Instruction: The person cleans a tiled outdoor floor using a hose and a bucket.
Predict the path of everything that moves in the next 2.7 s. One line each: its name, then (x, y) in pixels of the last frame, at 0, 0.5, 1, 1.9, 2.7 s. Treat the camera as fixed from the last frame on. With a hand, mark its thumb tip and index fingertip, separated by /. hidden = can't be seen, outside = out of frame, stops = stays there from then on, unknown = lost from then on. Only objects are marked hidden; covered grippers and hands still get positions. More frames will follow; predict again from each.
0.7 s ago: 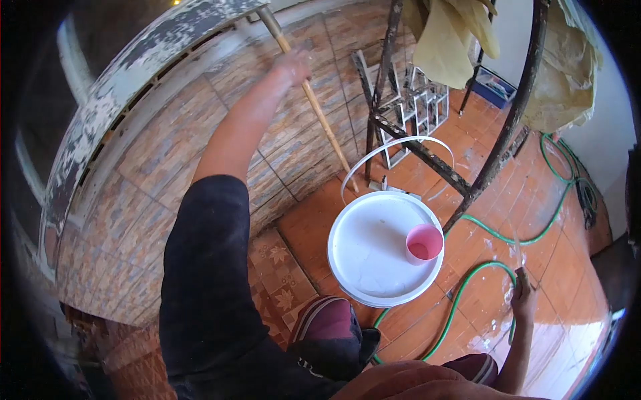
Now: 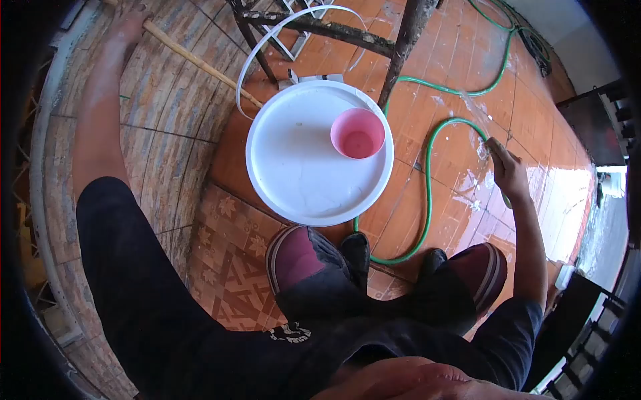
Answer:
green garden hose: (453, 120) (445, 129) (458, 139) (497, 150) (499, 153)
long wooden-handled tool: (188, 56) (232, 49) stops
left hand: (136, 28)/(147, 16) (146, 58)/(159, 26) (214, 72)/(207, 51) (458, 254)/(453, 232) (436, 232)/(429, 211)
right hand: (495, 154)/(491, 141) (462, 144)/(456, 134) (472, 123)/(467, 111) (516, 98)/(513, 85) (528, 107)/(527, 94)

